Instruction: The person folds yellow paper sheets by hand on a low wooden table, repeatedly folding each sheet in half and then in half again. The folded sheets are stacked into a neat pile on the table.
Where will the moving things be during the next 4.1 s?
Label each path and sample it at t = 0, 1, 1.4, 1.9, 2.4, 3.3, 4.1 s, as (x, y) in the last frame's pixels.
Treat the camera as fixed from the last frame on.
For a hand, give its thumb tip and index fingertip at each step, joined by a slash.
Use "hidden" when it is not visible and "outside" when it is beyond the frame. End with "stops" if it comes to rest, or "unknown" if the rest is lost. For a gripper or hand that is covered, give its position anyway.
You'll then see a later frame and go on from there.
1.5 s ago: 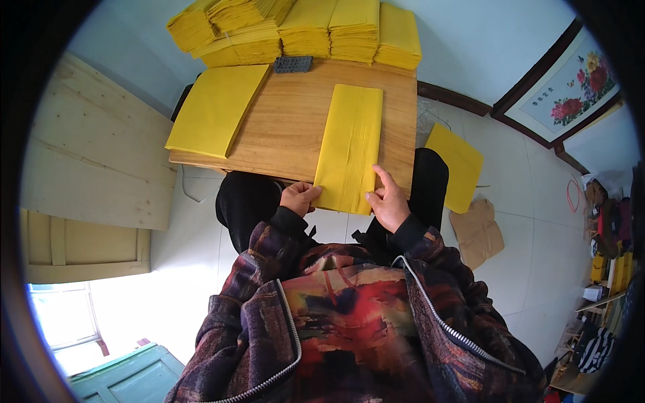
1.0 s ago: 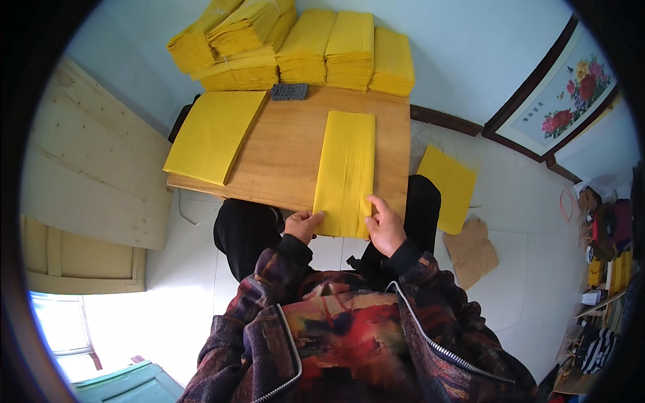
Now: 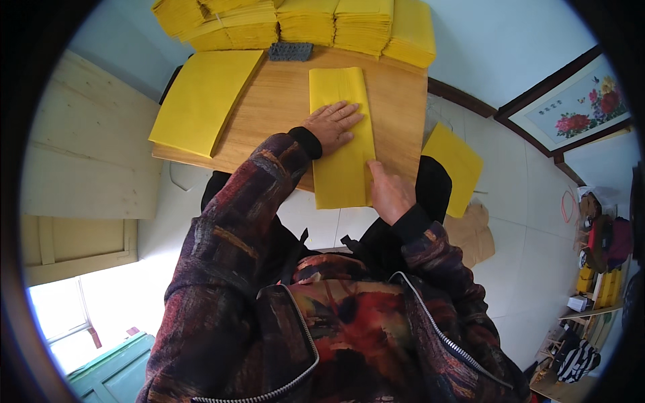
folded yellow paper: (343, 136) (342, 139) (344, 138) (344, 138) (353, 123) (354, 126) (356, 148)
left hand: (350, 135)/(359, 114) (354, 153)/(368, 131) (354, 152)/(368, 130) (354, 153)/(367, 131) (367, 140)/(376, 116) (366, 139)/(373, 116) (321, 178)/(318, 170)
right hand: (378, 183)/(373, 164) (357, 233)/(361, 186) (361, 240)/(364, 197) (334, 253)/(322, 223) (346, 196)/(348, 161) (340, 234)/(340, 199) (395, 215)/(404, 202)

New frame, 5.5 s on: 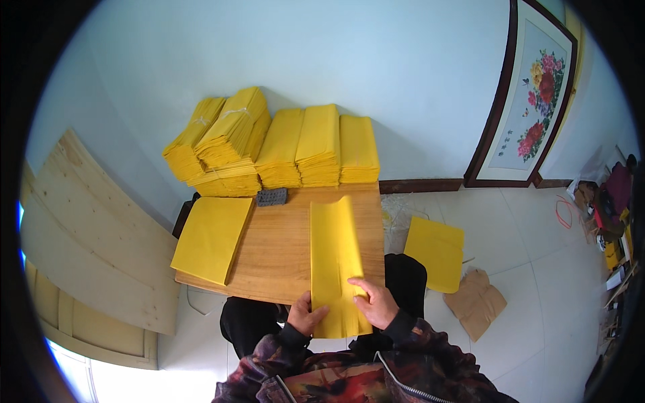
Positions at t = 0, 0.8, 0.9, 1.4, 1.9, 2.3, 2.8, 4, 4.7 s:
folded yellow paper: (337, 268) (363, 132) (361, 132) (357, 135) (358, 135) (359, 138) (358, 141) (343, 142) (343, 142)
left hand: (327, 307)/(327, 293) (359, 167)/(348, 151) (360, 169)/(349, 153) (359, 171)/(348, 164) (356, 174)/(346, 165) (362, 179)/(357, 164) (347, 217)/(345, 201) (345, 228)/(341, 213) (352, 226)/(347, 212)
right hand: (357, 295)/(351, 279) (376, 154)/(371, 145) (374, 153)/(369, 145) (370, 153)/(367, 147) (368, 154)/(370, 149) (365, 158)/(369, 150) (368, 133)/(364, 139) (350, 137)/(353, 127) (354, 142)/(354, 137)

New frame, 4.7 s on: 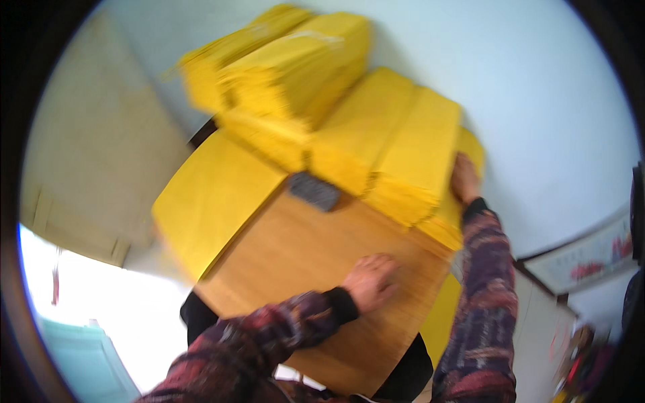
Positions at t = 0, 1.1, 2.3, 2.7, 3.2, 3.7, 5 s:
left hand: (392, 287)/(397, 265) (227, 265)/(211, 241) (196, 257)/(189, 236) (188, 244)/(190, 232) (192, 246)/(198, 233) (195, 230)/(198, 231) (193, 240)/(193, 234)
right hand: (452, 165)/(453, 157) (320, 272)/(323, 268) (233, 258)/(221, 245) (229, 247)/(226, 241) (231, 247)/(231, 239) (231, 247)/(227, 225) (223, 243)/(221, 230)

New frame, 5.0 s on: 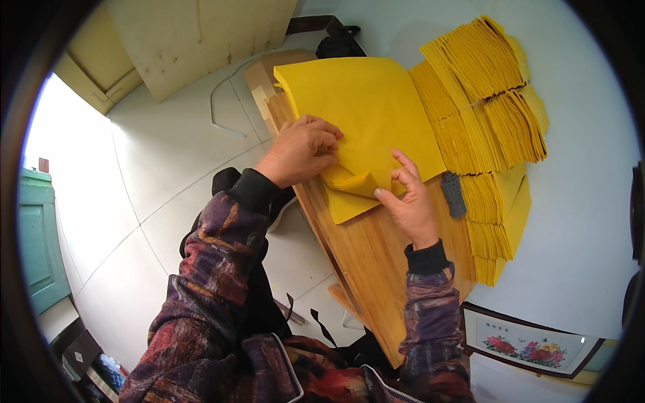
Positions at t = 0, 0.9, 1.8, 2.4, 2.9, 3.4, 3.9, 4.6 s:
left hand: (326, 158)/(329, 151) (329, 156)/(331, 149) (334, 149)/(328, 148) (331, 150)/(329, 148) (322, 161)/(326, 157) (329, 148)/(329, 142) (331, 146)/(331, 138) (330, 146)/(332, 137)
right hand: (377, 192)/(386, 179) (378, 190)/(391, 188) (376, 192)/(382, 192) (376, 191)/(386, 192) (380, 188)/(392, 187) (378, 187)/(399, 161) (377, 191)/(383, 191) (376, 186)/(383, 184)

